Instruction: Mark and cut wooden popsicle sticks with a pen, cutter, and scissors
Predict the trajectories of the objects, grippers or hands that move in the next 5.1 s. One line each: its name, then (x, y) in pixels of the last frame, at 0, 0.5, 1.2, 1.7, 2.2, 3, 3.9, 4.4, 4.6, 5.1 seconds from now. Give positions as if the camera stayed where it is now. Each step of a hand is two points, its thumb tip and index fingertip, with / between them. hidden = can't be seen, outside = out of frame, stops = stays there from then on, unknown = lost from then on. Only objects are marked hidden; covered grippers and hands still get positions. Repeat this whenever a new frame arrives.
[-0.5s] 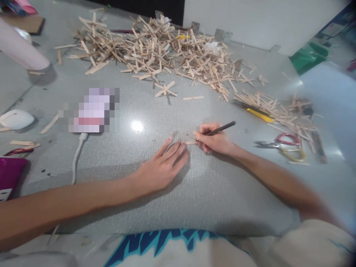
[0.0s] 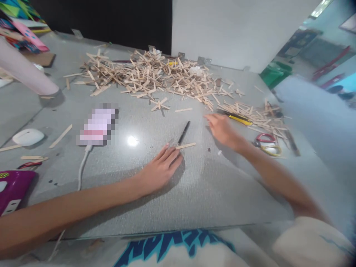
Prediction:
yellow box cutter: (237, 119) (232, 114) (212, 127) (221, 133) (218, 149) (213, 119) (208, 130) (214, 146) (211, 149) (210, 150)
wooden popsicle stick: (186, 146) (186, 149) (188, 153) (187, 154) (185, 154) (186, 155) stops

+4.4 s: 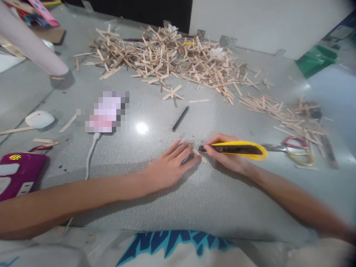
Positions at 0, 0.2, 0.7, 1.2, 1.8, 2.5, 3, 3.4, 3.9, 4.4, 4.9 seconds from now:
yellow box cutter: (235, 149) (232, 152) (231, 154) (230, 156) (230, 158) (232, 161) (237, 160) (230, 158) (230, 157) (229, 157) (229, 160)
left hand: (180, 163)/(200, 157) (181, 164)/(200, 157) (181, 163)/(200, 157) (181, 164)/(200, 156) (193, 173)/(203, 156) (193, 186)/(204, 158) (193, 186)/(203, 158) (193, 185)/(204, 158) stops
right hand: (203, 146)/(205, 149) (203, 146)/(199, 149) (204, 148)/(199, 150) (203, 149)/(199, 151) (204, 150)/(200, 154) (205, 151)/(201, 155) (206, 149)/(204, 154) (204, 149)/(200, 151) (203, 149)/(200, 151) (203, 149)/(199, 151) (203, 150)/(200, 154)

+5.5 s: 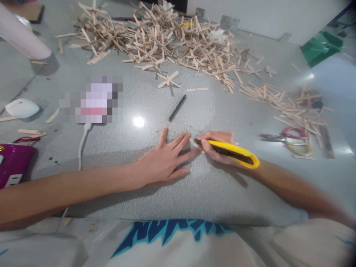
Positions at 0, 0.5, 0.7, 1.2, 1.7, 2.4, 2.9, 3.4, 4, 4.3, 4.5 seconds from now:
yellow box cutter: (229, 151) (230, 148) (236, 138) (231, 135) (229, 136) (226, 135) (226, 135) (226, 136) (227, 139) stops
wooden popsicle stick: (195, 145) (195, 144) (195, 145) (190, 148) (191, 149) (191, 150) (191, 148) (189, 149) (185, 151) stops
left hand: (189, 170)/(200, 151) (190, 173)/(201, 151) (189, 172)/(200, 152) (186, 146)/(190, 139) (187, 145)/(189, 148) (186, 145)/(189, 146) (183, 142)/(185, 147) (182, 144)/(184, 147) (174, 133)/(171, 138) (176, 138)/(170, 145) (164, 122)/(173, 121)
right hand: (202, 141)/(199, 146) (204, 139)/(202, 146) (207, 129)/(203, 138) (205, 126)/(204, 136) (203, 127)/(203, 136) (203, 127)/(203, 137) (202, 129)/(204, 139) (202, 129)/(203, 138) (202, 131)/(203, 139) stops

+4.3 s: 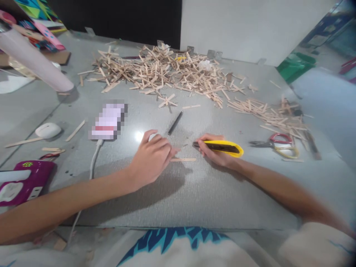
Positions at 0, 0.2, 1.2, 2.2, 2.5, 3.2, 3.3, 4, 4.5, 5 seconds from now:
wooden popsicle stick: (184, 159) (184, 159) (185, 159) (190, 151) stops
left hand: (174, 148)/(170, 155) (164, 136)/(171, 134) (182, 181)/(185, 167) (189, 171)/(197, 156) (190, 172)/(197, 156) (190, 172)/(197, 155) (190, 173)/(198, 155) (192, 177)/(200, 157) (191, 175)/(197, 158) (189, 173)/(197, 158)

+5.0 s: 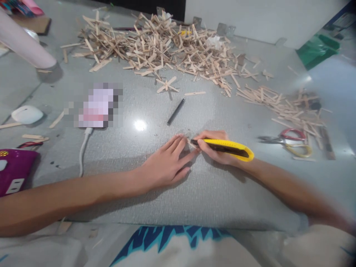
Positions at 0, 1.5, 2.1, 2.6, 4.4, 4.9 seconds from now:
left hand: (189, 168)/(199, 152) (190, 169)/(199, 153) (191, 171)/(199, 152) (189, 169)/(199, 153) (235, 64)/(243, 80) (239, 77)/(243, 70)
right hand: (197, 141)/(197, 147) (195, 143)/(192, 144) (196, 142)/(194, 145) (197, 143)/(196, 146) (226, 81)/(232, 67) (196, 116)/(182, 106)

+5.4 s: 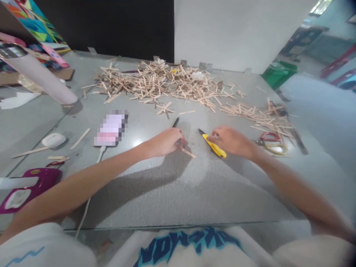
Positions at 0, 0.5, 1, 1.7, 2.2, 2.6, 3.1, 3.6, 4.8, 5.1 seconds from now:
yellow box cutter: (214, 145) (212, 150) (203, 154) (203, 155) stops
left hand: (182, 147)/(184, 146) (181, 154)/(178, 157) (181, 156)/(178, 161) (180, 157)/(178, 161) (181, 156)/(176, 160) (180, 157)/(175, 163) (181, 157)/(176, 163) (182, 158)/(175, 163) (179, 155)/(174, 161) (179, 155)/(173, 161)
right hand: (207, 137)/(211, 138) (214, 149)/(210, 153) (210, 162)/(204, 158) (209, 163)/(203, 159) (217, 160)/(202, 156) (215, 161)/(204, 157) (212, 163)/(201, 156) (214, 163)/(202, 156) (212, 161)/(202, 153) (212, 160)/(203, 154)

